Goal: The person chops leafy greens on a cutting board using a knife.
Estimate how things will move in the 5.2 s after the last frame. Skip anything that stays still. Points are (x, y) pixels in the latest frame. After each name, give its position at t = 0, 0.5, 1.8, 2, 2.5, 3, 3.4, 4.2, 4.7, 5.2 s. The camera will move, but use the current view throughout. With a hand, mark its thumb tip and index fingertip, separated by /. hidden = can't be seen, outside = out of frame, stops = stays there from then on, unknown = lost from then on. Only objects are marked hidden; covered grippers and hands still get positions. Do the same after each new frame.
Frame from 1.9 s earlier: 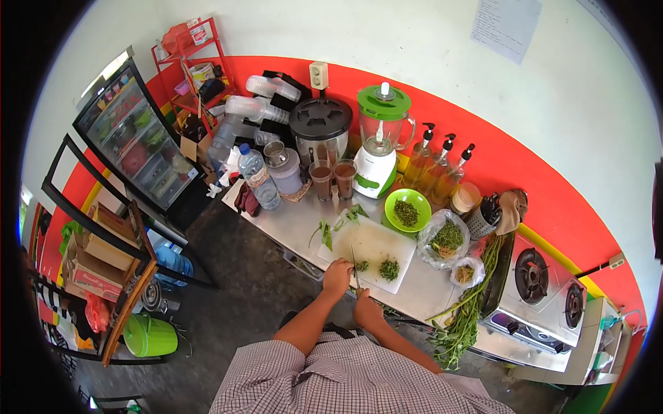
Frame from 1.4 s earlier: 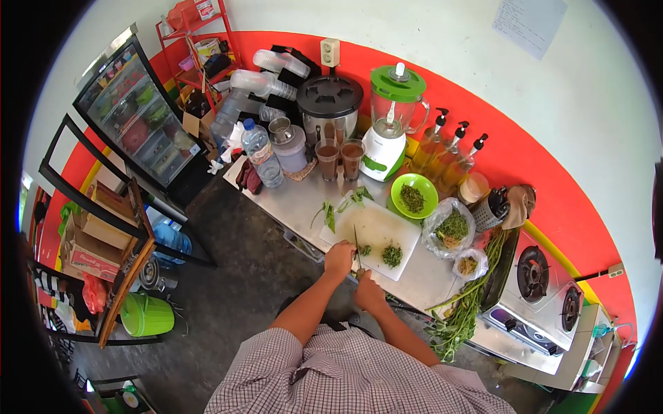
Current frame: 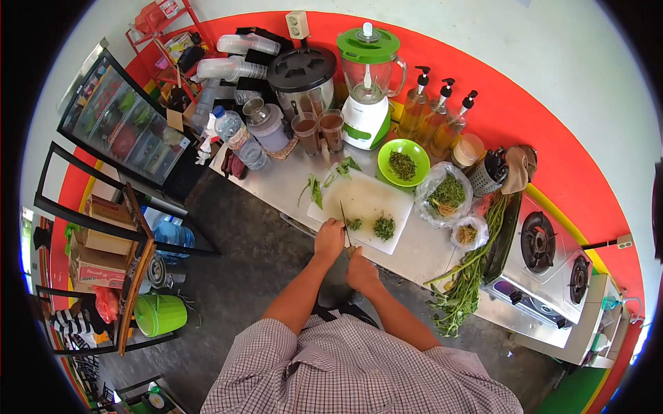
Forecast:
kitchen knife with wooden handle: (346, 229) (344, 228) (358, 221) (351, 220) (352, 219) (351, 219) (350, 220) (346, 225) (346, 220) (349, 215)
right hand: (348, 272)/(362, 253) (347, 271)/(358, 254) (338, 255)/(354, 253) (333, 253)/(349, 252) (333, 256)/(350, 249) (333, 258)/(353, 248) (331, 262)/(353, 251) (330, 264)/(351, 254) (328, 258)/(348, 248) (332, 254)/(352, 245)

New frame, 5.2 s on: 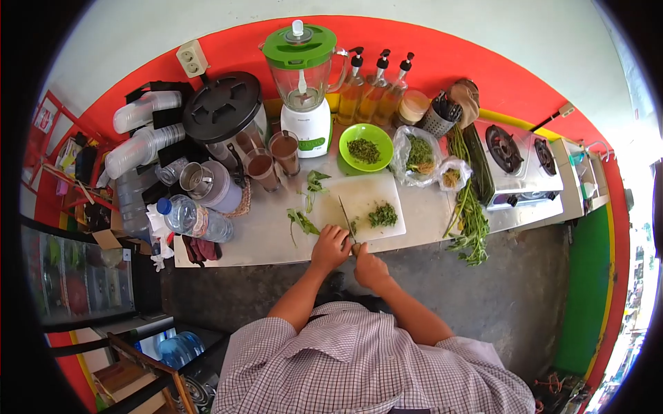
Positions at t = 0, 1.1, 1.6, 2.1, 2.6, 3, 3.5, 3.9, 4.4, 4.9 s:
kitchen knife with wooden handle: (348, 224) (346, 226) (347, 232) (346, 231) (345, 230) (346, 231) (342, 235) (365, 227) stops
left hand: (347, 239)/(347, 234) (344, 238)/(343, 231) (343, 240)/(344, 236) (343, 238)/(343, 236) (342, 239)/(342, 237) (342, 237)/(340, 236) (339, 237)/(337, 232) (339, 237)/(334, 233) (336, 234)/(333, 233) (294, 217)/(286, 210)
right hand: (359, 268)/(369, 247) (360, 273)/(368, 251) (360, 276)/(367, 256) (359, 274)/(367, 254) (358, 275)/(367, 251) (358, 272)/(367, 251) (355, 273)/(363, 259) (370, 266)/(379, 256) (374, 260)/(385, 257) (373, 259)/(384, 255)

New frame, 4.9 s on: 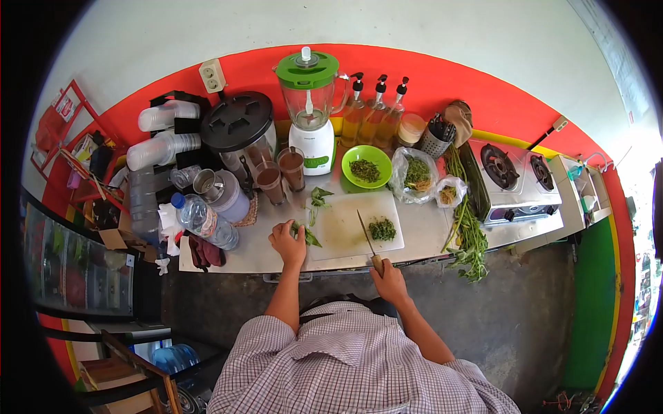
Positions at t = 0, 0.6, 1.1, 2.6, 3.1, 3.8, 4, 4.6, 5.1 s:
kitchen knife with wooden handle: (368, 238) (367, 250) (367, 251) (358, 224) (348, 232) (342, 240) (344, 246) (344, 245) (347, 250)
leafy sprig with long thin stem: (304, 234) (304, 231) (289, 225) (304, 231) stops
sprig of broad green leaves: (319, 197) (319, 197) (319, 197) (344, 222) (337, 225) (334, 225) (334, 225) (332, 226) (327, 238)
left hand: (298, 229)/(290, 221) (287, 225)/(286, 219) (315, 222)/(312, 220) (350, 231)/(354, 231) (345, 239)/(351, 237) (343, 243)/(344, 245) (343, 249)/(346, 248) (350, 259)/(351, 255) (348, 258)/(348, 254)
right hand: (372, 269)/(382, 267) (375, 282)/(384, 276) (376, 281)/(385, 272) (365, 251)/(363, 259) (362, 255)/(357, 267) (358, 259)/(354, 271) (358, 264)/(355, 275) (356, 267)/(354, 276) (359, 270)/(356, 280)

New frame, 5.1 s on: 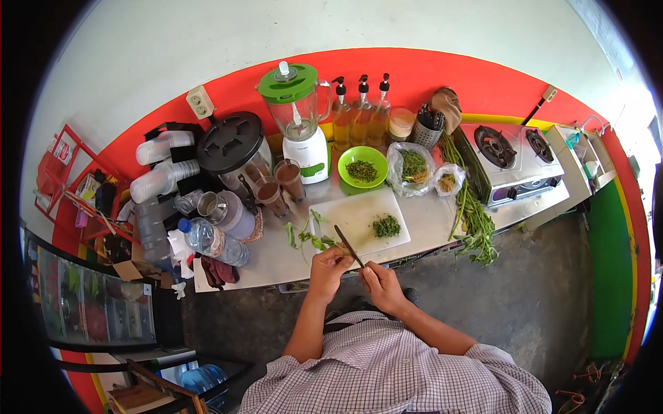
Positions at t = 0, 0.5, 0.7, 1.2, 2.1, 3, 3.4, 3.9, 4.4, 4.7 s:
kitchen knife with wooden handle: (351, 250) (349, 256) (351, 255) (349, 261) (348, 266) (351, 259) (357, 261) (355, 245) stops
sprig of broad green leaves: (329, 242) (332, 238) (331, 243) (337, 253) (333, 256) (334, 246) (340, 242) (342, 231) stops
left hand: (352, 259)/(352, 255) (351, 266)/(351, 263) (352, 261)/(353, 259) (350, 269)/(349, 266) (347, 270)/(346, 266) (347, 259)/(348, 255) (350, 257)/(352, 252) (351, 244)/(353, 244) (350, 238)/(353, 238) (346, 239)/(349, 238)
right hand: (365, 269)/(364, 279) (365, 274)/(367, 281) (365, 274)/(367, 285) (364, 280)/(366, 288) (363, 283)/(366, 293) (368, 276)/(371, 284) (370, 273)/(374, 279) (370, 262)/(374, 273) (368, 256)/(373, 265) (366, 257)/(370, 262)

